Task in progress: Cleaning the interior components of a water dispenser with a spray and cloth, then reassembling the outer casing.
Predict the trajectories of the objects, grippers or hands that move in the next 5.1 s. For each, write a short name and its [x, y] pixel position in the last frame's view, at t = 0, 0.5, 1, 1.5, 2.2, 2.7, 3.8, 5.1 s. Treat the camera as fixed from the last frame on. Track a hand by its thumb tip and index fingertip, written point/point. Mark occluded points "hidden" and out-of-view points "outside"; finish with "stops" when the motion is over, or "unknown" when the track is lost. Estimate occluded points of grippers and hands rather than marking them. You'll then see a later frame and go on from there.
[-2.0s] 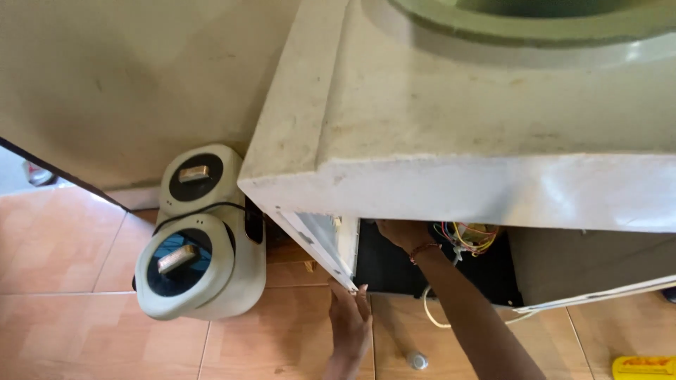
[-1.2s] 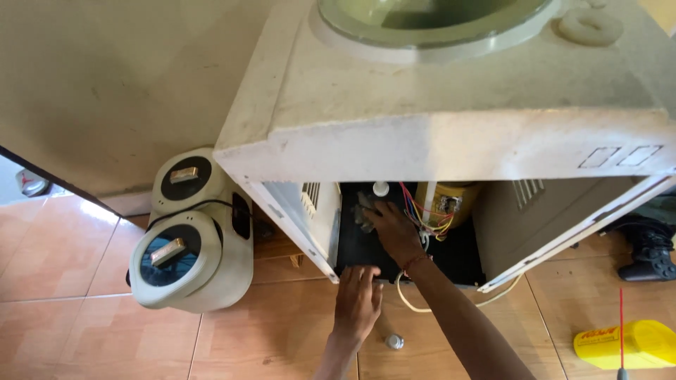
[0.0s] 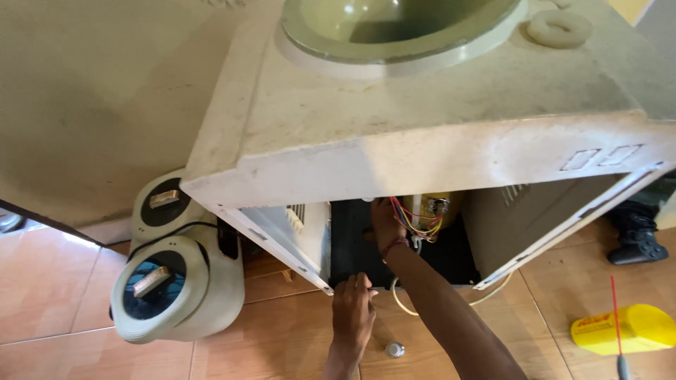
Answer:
grey cleaning cloth: hidden [397, 239] [341, 258] [342, 249] [340, 259] [366, 238] [447, 225] [370, 241]
left hand: [370, 292]/[368, 290] [369, 291]/[369, 282] [373, 286]/[368, 285] [366, 284]/[323, 280] [354, 287]/[319, 287] [352, 296]/[342, 307] [384, 300]/[384, 281] [388, 294]/[386, 284]
right hand: [384, 211]/[386, 198] [383, 253]/[386, 247] [353, 270]/[342, 264] [352, 254]/[338, 245] [354, 281]/[340, 277] [387, 252]/[370, 239] [452, 237]/[458, 232] [384, 268]/[377, 258]

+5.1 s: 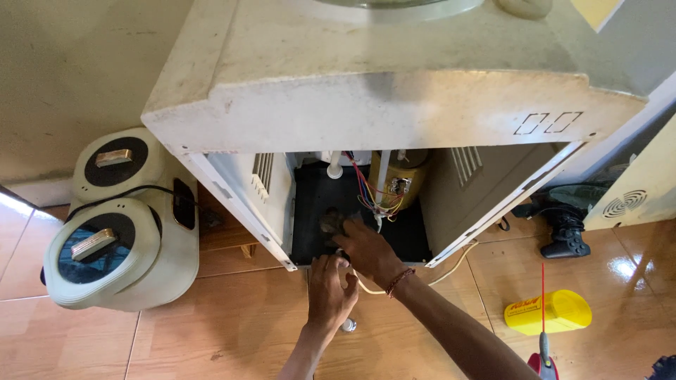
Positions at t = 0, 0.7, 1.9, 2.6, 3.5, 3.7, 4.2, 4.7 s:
grey cleaning cloth: [334, 223] [348, 233] [355, 248] [384, 238] [336, 222] [314, 236] [318, 185] [312, 200]
left hand: [349, 276]/[347, 266] [345, 273]/[345, 268] [346, 277]/[346, 268] [340, 276]/[347, 274] [312, 291]/[319, 266] [309, 292]/[312, 266] [311, 289]/[308, 271] [312, 298]/[304, 262]
right hand: [346, 250]/[340, 241] [369, 256]/[348, 245] [376, 264]/[357, 256] [403, 247]/[406, 254] [351, 228]/[340, 221] [325, 259]/[317, 255] [337, 191]/[332, 178] [316, 219]/[303, 213]

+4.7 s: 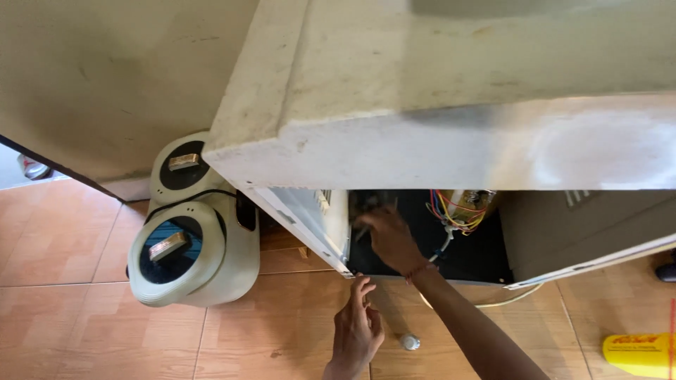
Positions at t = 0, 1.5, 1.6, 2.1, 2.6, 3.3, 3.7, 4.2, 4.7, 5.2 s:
grey cleaning cloth: [370, 208] [339, 201] [340, 198] [337, 194] [336, 228] [315, 193] [309, 174] [307, 186] [322, 170] [349, 190]
left hand: [370, 314]/[362, 277] [373, 286]/[377, 274] [370, 290]/[375, 273] [374, 284]/[376, 272] [375, 295]/[374, 285] [375, 293]/[378, 276] [380, 293]/[382, 267] [383, 298]/[380, 272] stops
right hand: [374, 229]/[360, 222] [353, 207]/[351, 196] [354, 208]/[352, 199] [349, 193]/[352, 190] [340, 248]/[326, 224] [308, 191]/[307, 167] [285, 155]/[287, 155] [309, 183]/[303, 146] [336, 158]/[333, 129] [360, 195]/[354, 166]

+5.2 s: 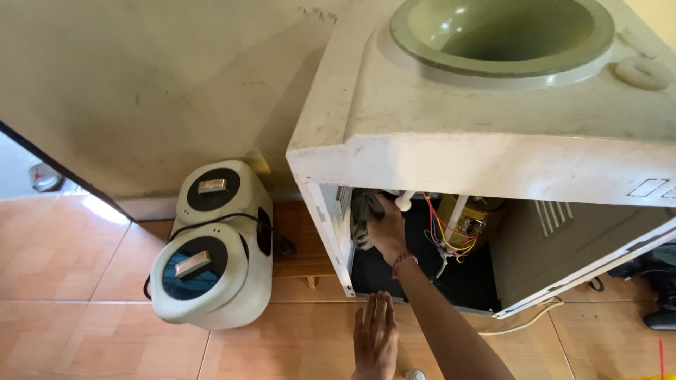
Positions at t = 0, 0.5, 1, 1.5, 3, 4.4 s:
grey cleaning cloth: [364, 218] [357, 199] [360, 208] [364, 218] [355, 208] [332, 218]
right hand: [374, 223]/[370, 197] [368, 205]/[367, 190] [369, 210]/[368, 199] [368, 221]/[363, 204] [372, 231]/[368, 214] [286, 235]/[326, 185]

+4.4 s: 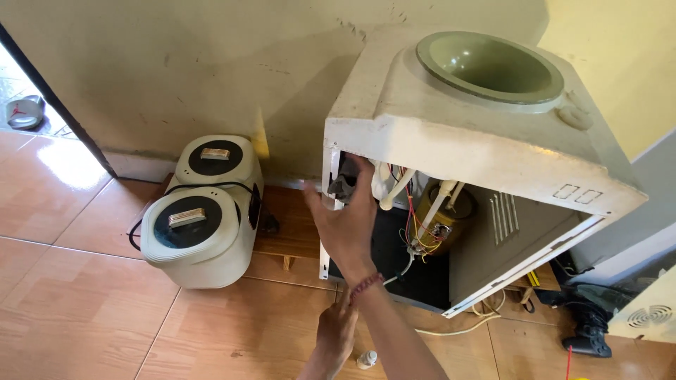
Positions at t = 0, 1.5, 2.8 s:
grey cleaning cloth: [343, 182] [457, 251] [495, 240]
white water dispenser: [454, 174] [365, 171] [349, 179]
left hand: [351, 317]/[360, 287] [406, 330]/[367, 300] [407, 327]/[385, 303]
right hand: [304, 188]/[345, 155] [420, 279]/[430, 219] [469, 270]/[478, 211]

